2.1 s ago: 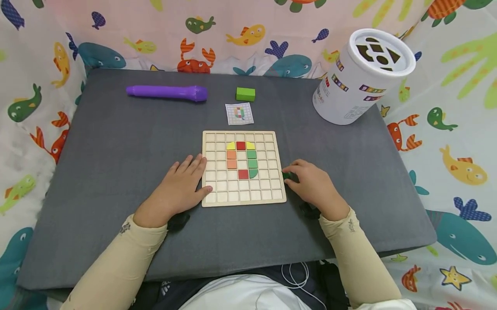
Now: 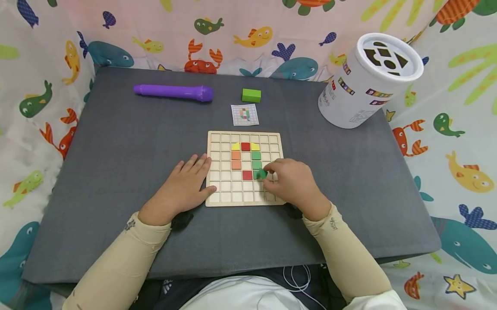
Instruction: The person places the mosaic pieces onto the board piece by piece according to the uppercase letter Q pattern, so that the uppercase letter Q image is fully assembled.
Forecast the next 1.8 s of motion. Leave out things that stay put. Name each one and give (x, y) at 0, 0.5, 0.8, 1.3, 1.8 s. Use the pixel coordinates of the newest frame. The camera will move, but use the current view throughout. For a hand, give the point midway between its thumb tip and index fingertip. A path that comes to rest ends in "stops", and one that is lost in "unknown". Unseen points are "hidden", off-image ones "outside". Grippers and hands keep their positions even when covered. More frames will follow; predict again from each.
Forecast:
green quarter-circle mosaic piece: (262, 174) (236, 177) stops
right hand: (270, 175) (241, 178) (238, 179) (245, 174) (294, 181)

